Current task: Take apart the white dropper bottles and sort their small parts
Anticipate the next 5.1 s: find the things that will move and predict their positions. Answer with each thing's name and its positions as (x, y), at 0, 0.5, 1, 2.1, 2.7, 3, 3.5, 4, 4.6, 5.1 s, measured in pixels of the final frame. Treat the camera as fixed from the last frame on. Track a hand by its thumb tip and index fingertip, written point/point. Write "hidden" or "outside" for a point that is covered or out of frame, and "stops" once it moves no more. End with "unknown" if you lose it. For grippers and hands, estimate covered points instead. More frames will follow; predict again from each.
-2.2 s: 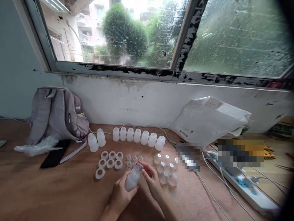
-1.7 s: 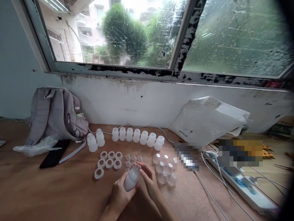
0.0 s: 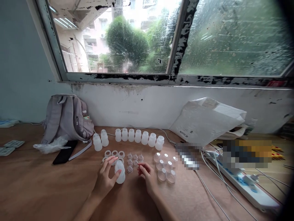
white bottle with clear cap: (120, 172) (118, 142) (111, 136) stops
white screw collar ring: (103, 170) (103, 170) (103, 170) (103, 170) (120, 163) (129, 164) (132, 165) (133, 166) (134, 169) (133, 171)
clear silicone nipple: (130, 169) (130, 169) (130, 169) (130, 169) (130, 172) (136, 165) (134, 169) (132, 167) (134, 170) (132, 172)
left hand: (119, 170)/(117, 158) (118, 135)/(116, 132) (114, 129)/(111, 127) (113, 156)/(113, 157) (123, 167)/(122, 163) (131, 168)/(129, 159) (132, 169)/(132, 163) (129, 165)/(134, 164) (131, 167)/(135, 165) (132, 169)/(133, 170)
right hand: (140, 166)/(138, 166) (140, 165)/(139, 165) (138, 167)/(137, 168) (136, 172)/(133, 169) (132, 173)/(132, 170) (138, 170)/(137, 165) (135, 176)/(133, 163) (137, 169)/(136, 163) (136, 167)/(135, 169) (133, 169)/(134, 172)

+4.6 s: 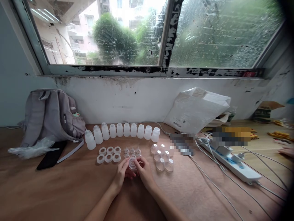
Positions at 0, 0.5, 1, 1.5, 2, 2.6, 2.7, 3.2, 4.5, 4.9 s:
left hand: (130, 160)/(133, 158) (130, 162)/(132, 164) (129, 162)/(131, 159) (129, 164)/(132, 156) (129, 166)/(132, 156) (129, 165)/(132, 158) (129, 163)/(132, 159) (130, 163)/(133, 161) (129, 165)/(132, 162) (129, 162)/(128, 160)
right hand: (135, 160)/(134, 163) (132, 162)/(133, 166) (131, 163)/(131, 163) (131, 164)/(131, 160) (131, 165)/(133, 162) (131, 164)/(131, 162) (132, 163)/(130, 162) (132, 162)/(132, 165) (133, 165)/(131, 165) (133, 162)/(131, 159)

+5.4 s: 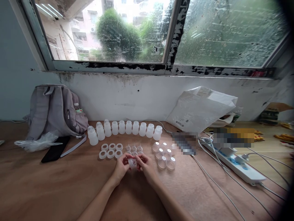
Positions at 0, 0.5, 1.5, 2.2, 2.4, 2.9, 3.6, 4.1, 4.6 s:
white plastic bottle: (115, 128) (115, 128) (115, 128) (117, 133) (120, 138) (124, 160) (131, 161) (129, 162) (129, 162)
white screw collar ring: (131, 163) (131, 161) (137, 156) (136, 158) (135, 158) (137, 155) (139, 156) (136, 157) (136, 157)
clear silicone nipple: (135, 162) (135, 159) (140, 155) (138, 156) (138, 155) (140, 153) (142, 154) (140, 155) (139, 156)
left hand: (134, 163)/(133, 159) (129, 158)/(131, 155) (126, 143)/(125, 138) (120, 134)/(120, 134) (119, 137)/(118, 137) (129, 161)/(122, 150) (132, 167)/(131, 155) stops
right hand: (136, 156)/(135, 159) (137, 156)/(137, 159) (142, 150)/(141, 156) (140, 152)/(140, 156) (140, 152)/(140, 156) (144, 150)/(142, 152) (144, 151)/(143, 153) (143, 152)/(141, 153) (139, 157)/(137, 151)

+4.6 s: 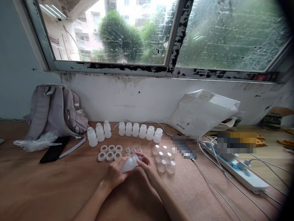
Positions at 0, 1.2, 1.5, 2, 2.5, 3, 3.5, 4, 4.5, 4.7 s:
white plastic bottle: (128, 165) (128, 165) (129, 166) (131, 170) (135, 183) (135, 177) (131, 173) (129, 172) (125, 167) (126, 166)
white screw collar ring: (135, 160) (135, 160) (135, 159) (137, 161) (138, 169) (141, 170) (138, 167) (135, 165) (130, 159) (131, 157)
clear silicone nipple: (138, 159) (138, 158) hidden hidden hidden hidden hidden (138, 161) (132, 155) (133, 153)
clear dome cap: (162, 166) (162, 166) (162, 166) (162, 166) (162, 166) (162, 166) (162, 166) (160, 167) (143, 152) (139, 147)
left hand: (130, 170)/(130, 158) (132, 170)/(130, 158) (133, 170)/(132, 158) (137, 170)/(137, 164) (141, 186)/(141, 178) (136, 181)/(136, 166) (135, 177)/(134, 162) (130, 177)/(130, 162) (130, 172)/(127, 159) (131, 170)/(127, 157)
right hand: (138, 160)/(137, 154) (137, 161)/(135, 158) (137, 159)/(135, 157) (138, 159)/(132, 158) (137, 163)/(137, 165) (135, 168)/(135, 168) (135, 168)/(135, 161) (156, 166)/(160, 159) (145, 154)/(145, 148) (144, 147)/(144, 142)

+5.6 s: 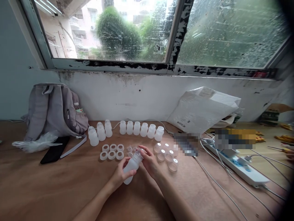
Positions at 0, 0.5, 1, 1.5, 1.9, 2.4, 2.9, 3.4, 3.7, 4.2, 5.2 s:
white plastic bottle: (130, 170) (129, 173) (130, 175) (132, 179) (132, 176) (130, 165) (127, 165) (128, 160) (120, 131) (116, 129) (116, 129)
white screw collar ring: (136, 159) (137, 159) (137, 161) (139, 165) (138, 163) (133, 158) (127, 156) (126, 147) hidden hidden (115, 123)
clear dome cap: (138, 154) (139, 155) (139, 157) (141, 162) (140, 160) (134, 155) (127, 153) (126, 142) (118, 119) (117, 120) (115, 120)
left hand: (135, 171)/(133, 160) (134, 170)/(134, 165) (135, 171)/(134, 167) (138, 176)/(137, 168) (139, 173)/(137, 166) (133, 171)/(131, 157) (132, 173)/(125, 156) (131, 146)/(129, 140) (122, 122)/(119, 119) (119, 122)/(116, 119) (124, 155)/(124, 150)
right hand: (143, 151)/(140, 146) (143, 152)/(140, 147) (142, 153)/(139, 151) (143, 157)/(142, 156) (142, 154)/(140, 153) (139, 158)/(133, 154) (141, 157)/(140, 149) (147, 154)/(146, 148) (153, 152)/(153, 146) (151, 150)/(150, 145) (147, 155)/(143, 153)

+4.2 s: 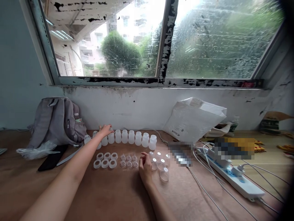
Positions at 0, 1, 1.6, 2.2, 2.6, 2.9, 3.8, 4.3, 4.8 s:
white screw collar ring: (113, 164) (113, 165) (119, 173) (122, 168) (121, 169) (123, 168) (122, 174) (123, 171) (122, 170)
clear silicone nipple: (135, 164) (135, 164) (134, 164) (126, 168) (123, 168) (122, 168) (121, 174) (121, 171) (121, 170)
left hand: (114, 130)/(112, 128) (115, 163)/(116, 158) (120, 176)/(122, 169) (121, 172)/(122, 164) (121, 170)/(122, 163) (120, 168)/(122, 162) (121, 170)/(123, 171) (122, 172)/(123, 168) (122, 173)/(123, 167)
right hand: (142, 158)/(142, 153) (138, 163)/(135, 161) (134, 165)/(134, 162) (127, 172)/(125, 166) (125, 174)/(121, 167) (124, 169)/(124, 164) (123, 171)/(122, 173) (124, 169)/(123, 170) (124, 172)/(123, 169)

